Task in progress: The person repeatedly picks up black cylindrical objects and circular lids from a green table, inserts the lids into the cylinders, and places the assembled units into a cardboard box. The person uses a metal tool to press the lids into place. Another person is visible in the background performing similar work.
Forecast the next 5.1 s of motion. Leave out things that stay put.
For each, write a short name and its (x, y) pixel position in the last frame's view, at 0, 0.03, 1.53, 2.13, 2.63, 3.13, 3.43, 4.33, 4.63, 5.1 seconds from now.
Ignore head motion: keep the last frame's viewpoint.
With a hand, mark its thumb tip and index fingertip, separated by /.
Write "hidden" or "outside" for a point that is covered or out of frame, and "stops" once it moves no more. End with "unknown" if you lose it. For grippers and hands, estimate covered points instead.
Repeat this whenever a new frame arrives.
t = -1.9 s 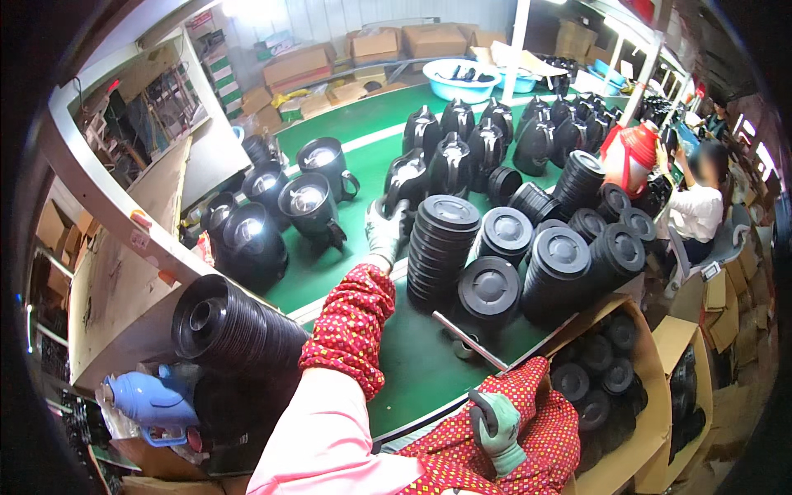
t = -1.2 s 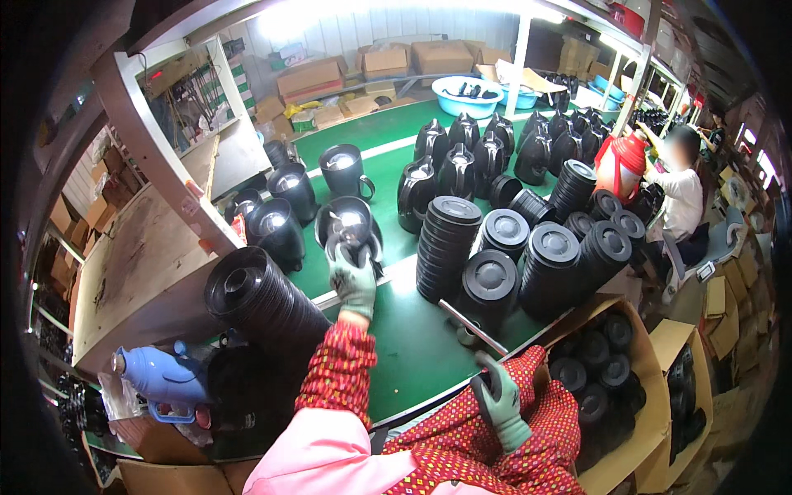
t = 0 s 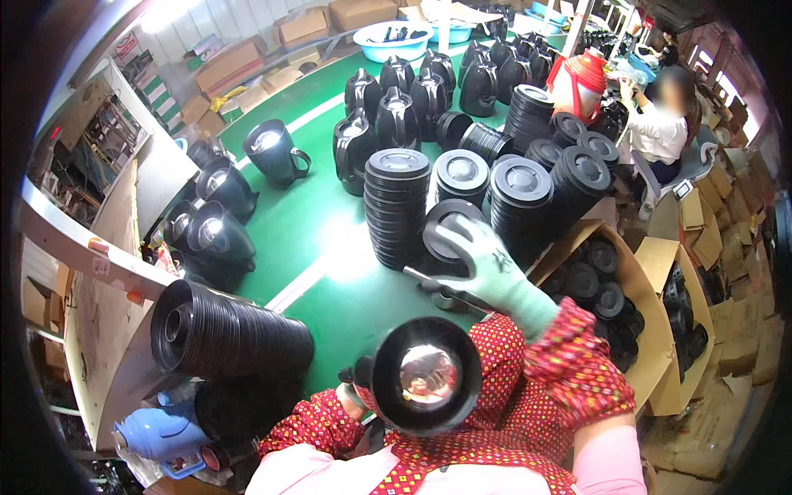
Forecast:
black thermos jug: (418, 375) (416, 371) (556, 421) (564, 431) (568, 415) (523, 402) (567, 418) (521, 395) (566, 411) (538, 425)
round black lid: (454, 231) (457, 231) (601, 423) (603, 436) (613, 417) (561, 413) (592, 424) (553, 402) (592, 417) (585, 444)
left hand: (427, 363)/(449, 354) (422, 360)/(445, 350) (468, 361)/(476, 343) (485, 373)/(491, 351) (480, 383)/(485, 353) (479, 374)/(490, 349) (496, 381)/(508, 358) (478, 377)/(488, 344) (492, 385)/(496, 343) (486, 406)/(494, 376)
right hand: (436, 283)/(439, 226) (433, 277)/(437, 220) (591, 449)/(622, 358) (614, 430)/(602, 366) (586, 460)/(621, 373) (583, 407)/(573, 375) (605, 405)/(586, 367) (596, 412)/(588, 360) (601, 409)/(588, 362) (530, 489)/(581, 418)

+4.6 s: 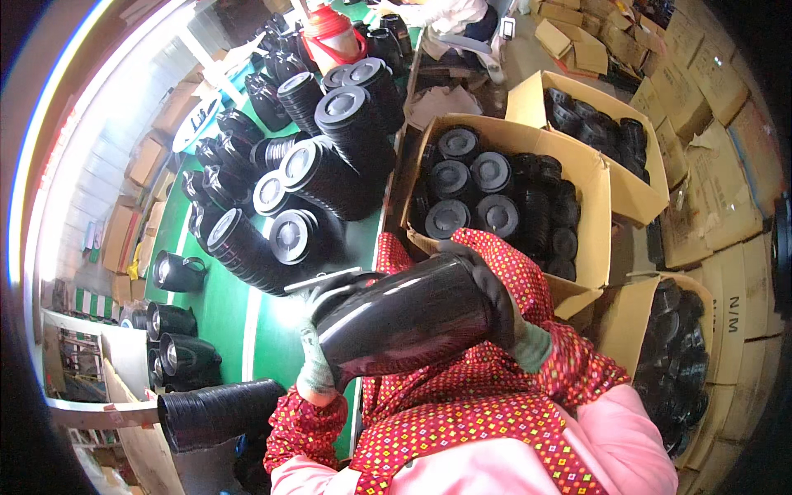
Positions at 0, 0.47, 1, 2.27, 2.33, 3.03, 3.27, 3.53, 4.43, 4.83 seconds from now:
black thermos jug: (405, 318) (399, 344) (409, 318) (403, 309) (407, 309) (466, 291) (483, 301) (462, 332) (459, 286) (476, 288)
round black lid: (483, 297) (449, 338) (480, 295) (402, 285) (406, 286) (485, 240) (478, 247) (456, 288) (458, 278) (474, 281)
metal T-handle wrench: (323, 281) (323, 281) (323, 281) (323, 281) (323, 281) (323, 281) (323, 281) (325, 279) (438, 227) (445, 231)
left hand: (369, 332)/(354, 297) (411, 347)/(404, 318) (362, 312)/(358, 294) (393, 341)/(397, 295) (398, 341)/(401, 295) (446, 378)/(426, 327) (341, 307)/(323, 278) (317, 306)/(311, 281) (443, 244)/(449, 204) (464, 279)/(484, 271)
right hand: (475, 286)/(444, 251) (460, 406)/(408, 319) (481, 296)/(463, 260) (434, 335)/(415, 301) (432, 332)/(415, 299) (503, 244)/(485, 229) (486, 252)/(485, 243) (451, 299)/(452, 279) (438, 232)/(431, 215) (447, 254)/(438, 242)

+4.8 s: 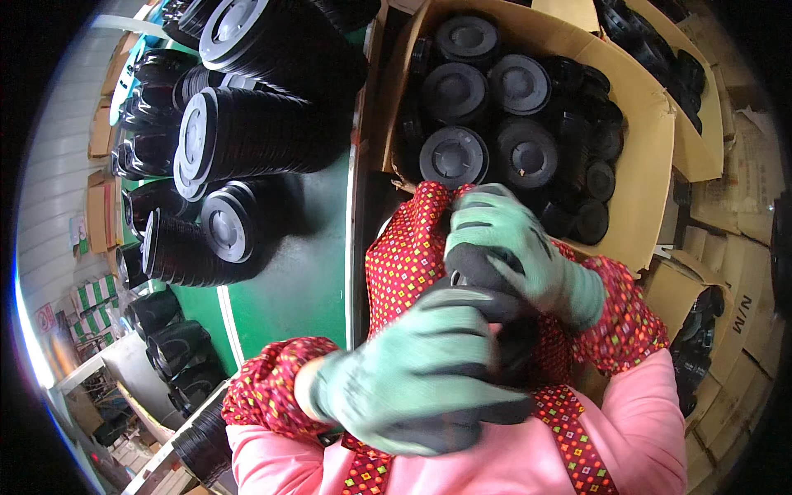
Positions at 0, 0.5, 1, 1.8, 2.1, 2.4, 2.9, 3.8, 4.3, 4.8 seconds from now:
black thermos jug: (501, 346) (476, 352) (469, 360) (493, 344) (445, 290) (439, 279) (500, 338) (489, 354) (462, 334) (486, 349)
round black lid: (501, 332) (476, 334) (469, 331) (495, 318) (492, 317) (490, 316) (487, 314) (488, 330) (464, 309) (495, 317)
metal T-handle wrench: (464, 285) (452, 273) (459, 287) (519, 264) (463, 276) (464, 270) (486, 260) (489, 269) (479, 273) (522, 271)
left hand: (485, 447)/(521, 393) (435, 334)/(428, 253) (448, 278)/(447, 236) (487, 311)/(499, 278) (558, 334)/(594, 281) (579, 346)/(598, 301) (435, 418)/(480, 334) (460, 291)/(461, 244) (468, 266)/(474, 222) (464, 317)/(490, 275)
right hand: (462, 273)/(447, 244) (493, 298)/(483, 241) (493, 318)/(481, 232) (407, 225)/(374, 214) (421, 250)/(387, 239) (437, 264)/(407, 251) (493, 311)/(507, 262) (503, 317)/(511, 251) (503, 318)/(511, 225) (498, 211)/(488, 207)

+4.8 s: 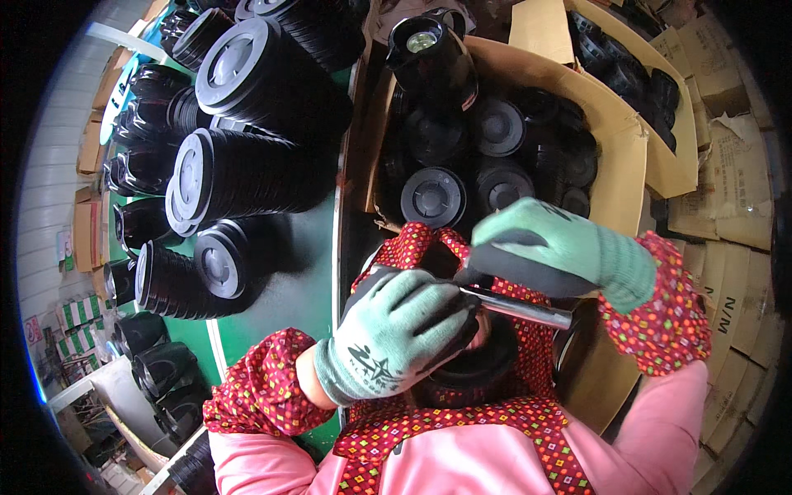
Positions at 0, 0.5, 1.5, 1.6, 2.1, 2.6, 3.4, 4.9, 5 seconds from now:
black thermos jug: (468, 375) (430, 320) (446, 330) (481, 381) (442, 377) (317, 380) (98, 220) (117, 222) (117, 222)
round black lid: (474, 346) (464, 339) (446, 326) (449, 330) (457, 341) hidden hidden hidden hidden
metal T-handle wrench: (495, 307) (456, 310) (483, 311) (502, 333) (301, 288) (282, 315) stops
short stack of black lids: hidden hidden hidden hidden (186, 109) (186, 109) (186, 109) (206, 102) (208, 103)
stack of black lids: (186, 111) (186, 111) (186, 111) (186, 111) (186, 111) (186, 111) (186, 111) (231, 113) (230, 115)
left hand: (446, 347)/(468, 309) (548, 353)/(575, 297) (520, 422)/(536, 395) (496, 359)/(539, 319) (311, 291)/(294, 270) (350, 451)/(292, 416) (118, 211)/(123, 212) (209, 91)/(191, 107) (215, 94)/(194, 111)
right hand: (473, 253)/(466, 248) (399, 304)/(424, 301) (470, 287)/(457, 266) (463, 258)/(439, 252) (475, 392)/(461, 329) (383, 258)/(327, 268) (331, 346)/(315, 331) (364, 391)/(332, 376) (367, 389)/(327, 373)

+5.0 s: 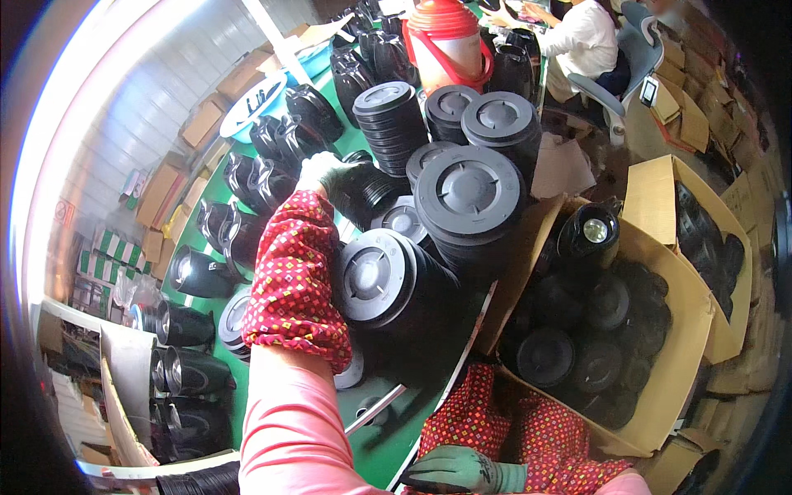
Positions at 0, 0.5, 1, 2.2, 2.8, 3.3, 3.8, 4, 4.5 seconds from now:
black thermos jug: (198, 272) (198, 272) (198, 272) (212, 267) (150, 303) outside outside (379, 490) (342, 477)
short stack of black lids: (353, 171) (316, 205) (330, 216) (296, 249) stops
stack of black lids: (371, 194) (356, 212) (369, 209) (334, 221) stops
left hand: (364, 166)/(333, 169) (335, 191)/(325, 193) (340, 202)/(332, 220) (231, 280)/(207, 262) (180, 305)/(162, 302) outside outside/(418, 480) (385, 493)/(393, 457) (342, 484)/(346, 453)
right hand: outside/(400, 474) (459, 434)/(462, 401) (507, 321)/(513, 294) (521, 394)/(519, 379) (447, 422)/(441, 400) outside/(345, 460) outside/(407, 490) (354, 485)/(350, 429) (346, 384)/(322, 335)

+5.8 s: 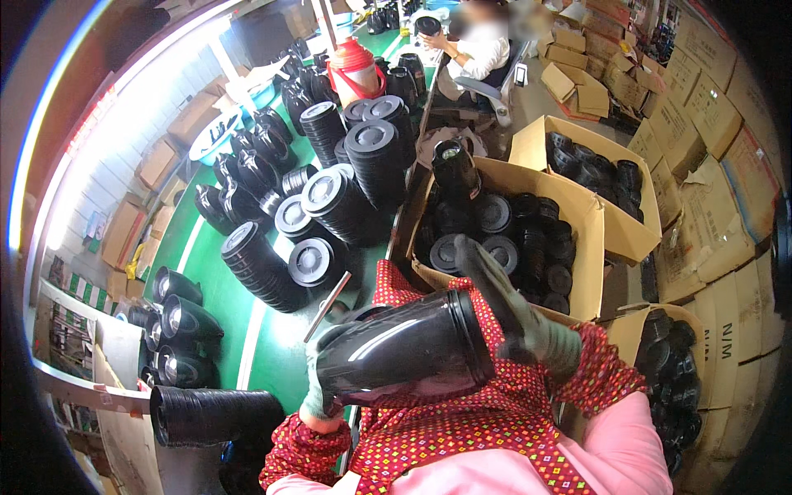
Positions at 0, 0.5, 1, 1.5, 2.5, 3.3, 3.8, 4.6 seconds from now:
black thermos jug: (402, 350) (406, 352) (409, 367) (408, 356) (392, 379) (461, 345) (451, 318) (440, 316)
round black lid: (474, 337) (483, 343) (489, 361) (467, 348) (452, 375) (459, 305) (449, 292) (441, 307)
metal T-handle wrench: (329, 307) (329, 307) (329, 307) (329, 307) (329, 307) (331, 303) (397, 273) (456, 269)
left hand: (364, 347)/(366, 323) (339, 338)/(352, 318) (357, 351)/(368, 328) (392, 341)/(412, 341) (413, 368)/(412, 336) (333, 335)/(309, 298) (381, 312)/(384, 278) (513, 311)/(524, 281)
right hand: (485, 338)/(457, 270) (494, 358)/(452, 295) (499, 395)/(481, 294) (479, 417)/(454, 331) (457, 427)/(417, 369) (452, 302)/(452, 301) (445, 276)/(429, 242) (445, 277)/(432, 276)

